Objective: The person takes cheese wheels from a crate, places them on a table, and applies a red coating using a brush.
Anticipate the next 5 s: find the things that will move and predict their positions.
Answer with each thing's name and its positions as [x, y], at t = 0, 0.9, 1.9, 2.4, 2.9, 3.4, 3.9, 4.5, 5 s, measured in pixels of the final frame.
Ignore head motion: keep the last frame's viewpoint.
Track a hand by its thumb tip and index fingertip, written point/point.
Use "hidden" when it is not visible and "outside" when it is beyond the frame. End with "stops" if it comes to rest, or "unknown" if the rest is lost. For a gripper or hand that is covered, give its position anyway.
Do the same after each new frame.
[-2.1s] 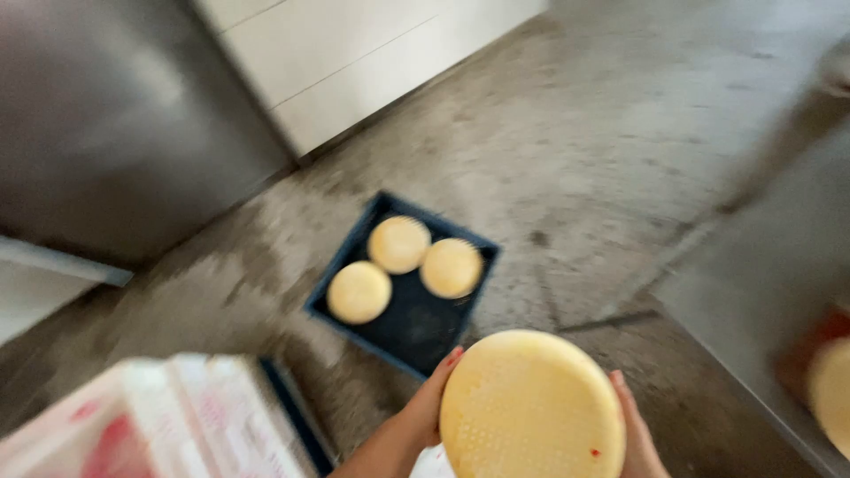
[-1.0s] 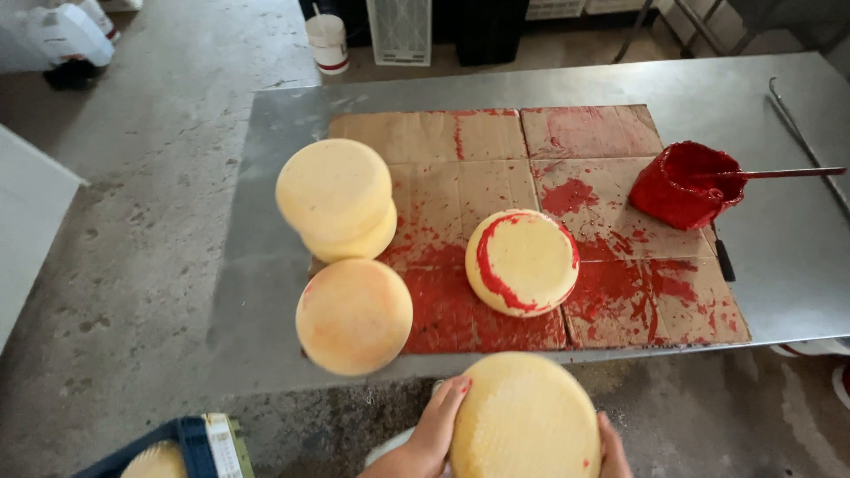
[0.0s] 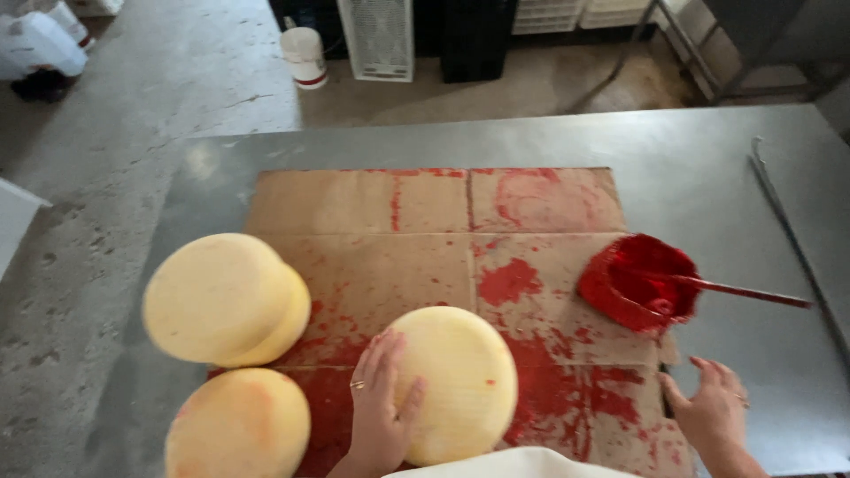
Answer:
yellow cheese wheel with a dimpled top: [445, 384] [456, 377] [457, 370] [455, 384] [455, 384] [458, 400] [444, 395] [439, 396] [437, 394]
small red paint roller with a black handle: [661, 345] [670, 288] [677, 270] [706, 278] [664, 287] [524, 339] [487, 367] [507, 384] [500, 359]
left hand: [421, 379]/[403, 338] [480, 385]/[456, 335] [475, 378]/[454, 334] [473, 381]/[455, 338] [475, 380]/[453, 338] [419, 416]/[385, 387] [443, 471]/[369, 394] [439, 468]/[369, 393] [439, 463]/[370, 392]
right hand: [653, 371]/[682, 360] [700, 302]/[696, 302] [712, 280]/[714, 285] [726, 315]/[716, 314] [684, 320]/[682, 323] [580, 377]/[557, 363] [538, 393]/[522, 371] [549, 407]/[534, 387] [572, 388]/[535, 368]

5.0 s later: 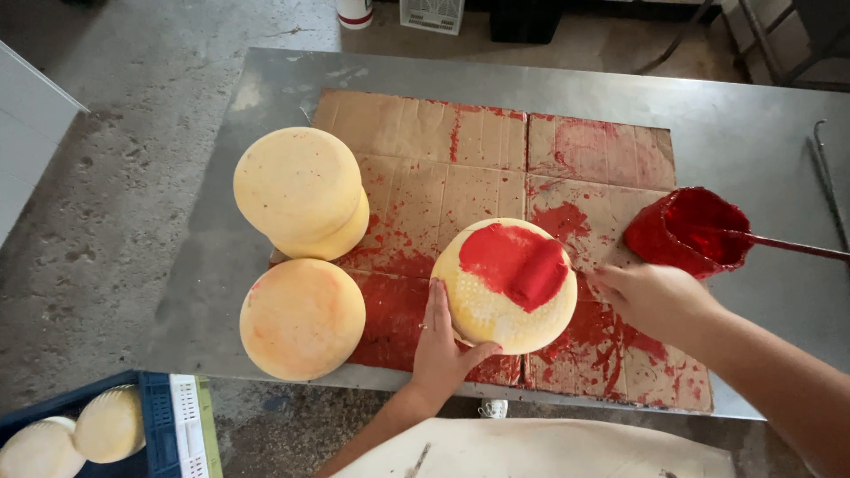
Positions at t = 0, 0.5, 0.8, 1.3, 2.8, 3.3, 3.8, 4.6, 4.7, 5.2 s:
small red paint roller with a black handle: [558, 271] [554, 254] [567, 246] [528, 214] [521, 238] [578, 248] [589, 299] [584, 285] [541, 262] [499, 263]
left hand: [502, 343]/[439, 279] [503, 343]/[440, 279] [500, 343]/[438, 280] [501, 345]/[436, 280] [496, 373]/[443, 307] [475, 322]/[440, 284] [463, 236]/[470, 232] [484, 371]/[423, 310] stops
right hand: [629, 296]/[593, 279] [627, 278]/[587, 260] [603, 274]/[600, 272] [565, 235]/[556, 230] [596, 292]/[548, 248] [634, 297]/[616, 288] [598, 345]/[590, 325] [627, 328]/[606, 300] [598, 316]/[562, 276] [565, 317]/[515, 275]

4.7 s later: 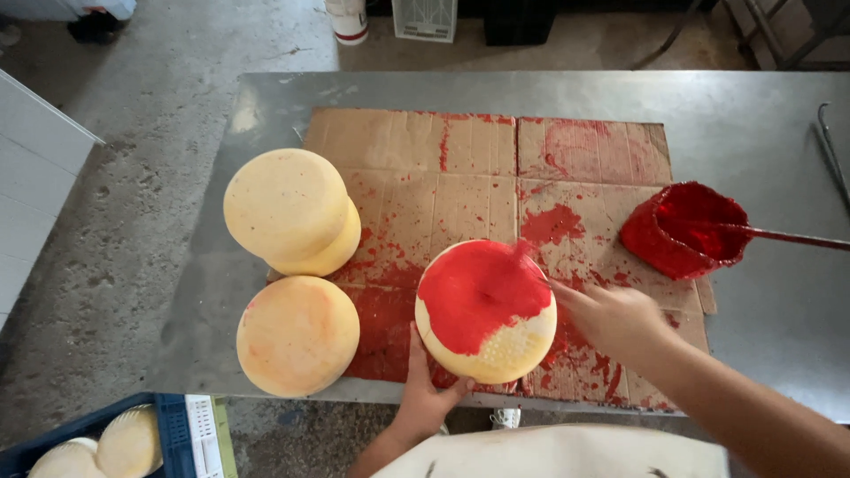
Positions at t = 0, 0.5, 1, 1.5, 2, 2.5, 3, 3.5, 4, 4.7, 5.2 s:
small red paint roller with a black handle: [529, 270] [483, 273] [494, 280] [525, 269] [572, 279] [559, 310] [488, 230] [510, 241] [569, 315] [473, 253] [486, 252]
left hand: [472, 378]/[412, 322] [472, 378]/[414, 321] [465, 377]/[414, 323] [466, 377]/[415, 319] [466, 377]/[416, 318] [412, 288]/[445, 284] [429, 363]/[431, 346] [430, 372]/[435, 343] [401, 281]/[440, 282] [396, 351]/[429, 334] [392, 351]/[434, 332]
right hand: [588, 323]/[549, 283] [551, 325]/[500, 285] [576, 329]/[522, 285] [563, 282]/[548, 270] [601, 314]/[604, 322] [572, 354]/[561, 339] [526, 249]/[527, 244] [546, 269]/[544, 260] [587, 364]/[577, 346] [563, 279]/[512, 251] [571, 287]/[529, 255]

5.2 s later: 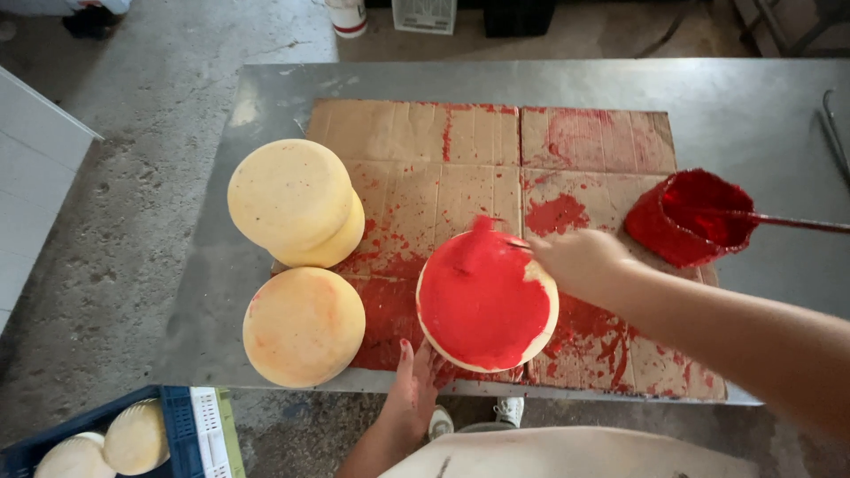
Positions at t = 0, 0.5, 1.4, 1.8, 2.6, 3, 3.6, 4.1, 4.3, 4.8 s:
small red paint roller with a black handle: [493, 243] [510, 237] [547, 253] [577, 336] [578, 304] [573, 324] [576, 371] [435, 337] [471, 368] [497, 377]
left hand: [400, 341]/[441, 324] [400, 342]/[443, 326] [397, 338]/[443, 327] [393, 332]/[444, 330] [385, 368]/[419, 358] [396, 360]/[428, 348] [412, 364]/[440, 347] [377, 361]/[409, 360] [377, 368]/[405, 366] [399, 365]/[419, 352]
right hand: [578, 277]/[536, 245] [608, 280]/[548, 245] [623, 319]/[574, 282] [626, 387]/[609, 356] [655, 353]/[621, 331] [596, 361]/[601, 375] [605, 413]/[617, 444] [470, 368]/[482, 400] [508, 398]/[533, 433] [542, 400]/[558, 430]

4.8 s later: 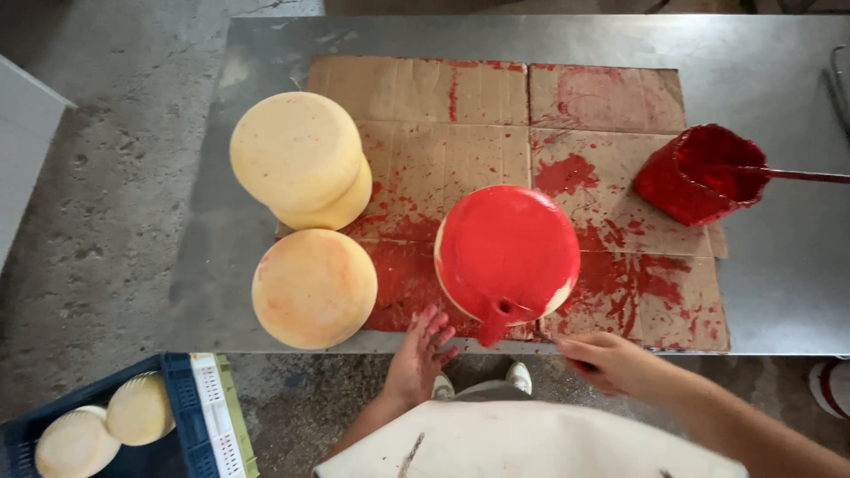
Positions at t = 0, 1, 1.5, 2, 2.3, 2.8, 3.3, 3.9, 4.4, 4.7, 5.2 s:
small red paint roller with a black handle: [515, 325] [595, 295] [599, 271] [564, 307] [523, 324] [508, 309] [617, 244] [579, 235] [793, 166] [723, 172] [707, 160]
left hand: [417, 317]/[435, 305] [438, 318]/[454, 293] [438, 353]/[457, 329] [441, 368]/[465, 345] [436, 371]/[458, 347] [431, 353]/[459, 334] [430, 342]/[454, 327] [473, 337]/[477, 319] [536, 336]/[536, 310] [542, 319]/[544, 311] [438, 336]/[443, 329]
right hand: [561, 345]/[578, 372] [640, 293]/[639, 305] [641, 261]/[647, 279] [605, 315]/[611, 326] [574, 329]/[577, 338] [561, 314]/[580, 338] [673, 279]/[686, 305] [627, 245]/[637, 264] [841, 200]/[845, 204] [777, 186]/[771, 188] [725, 165]/[717, 169]

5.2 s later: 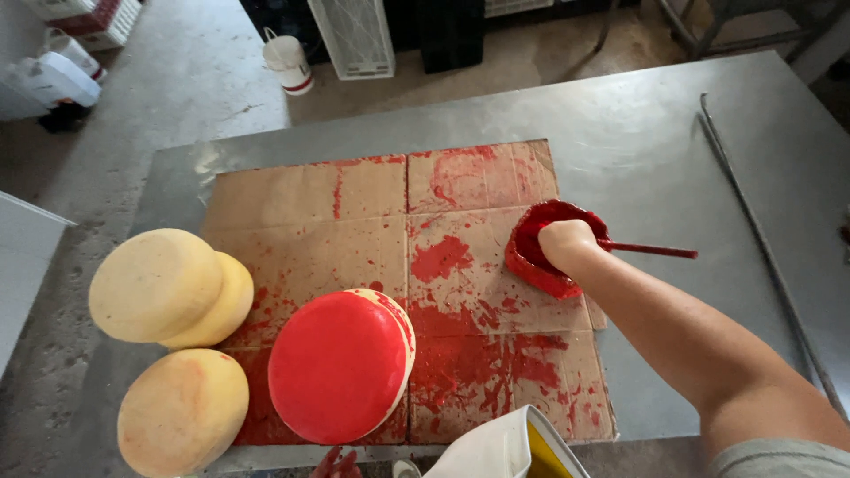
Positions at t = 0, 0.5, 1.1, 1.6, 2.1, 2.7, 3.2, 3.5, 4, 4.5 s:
small red paint roller with a black handle: [542, 244] [540, 240] [591, 230] [604, 234] [582, 255] [442, 357] [434, 360] [406, 311] [425, 333] [406, 306]
left hand: [333, 440]/[344, 431] [362, 446]/[344, 423] [396, 447]/[389, 420] [379, 450]/[375, 428] [372, 472]/[366, 452] outside/[341, 460] [355, 457]/[360, 433] [367, 453]/[372, 431] [368, 468]/[371, 432] [390, 441]/[395, 402]
right hand: [556, 249]/[556, 251] [575, 251]/[566, 254] [617, 261]/[618, 261] [614, 271]/[618, 269] [594, 289]/[592, 288] [470, 387]/[455, 373] [464, 396]/[451, 380] [438, 348]/[426, 336] [448, 370]/[436, 361] [443, 340]/[433, 331]

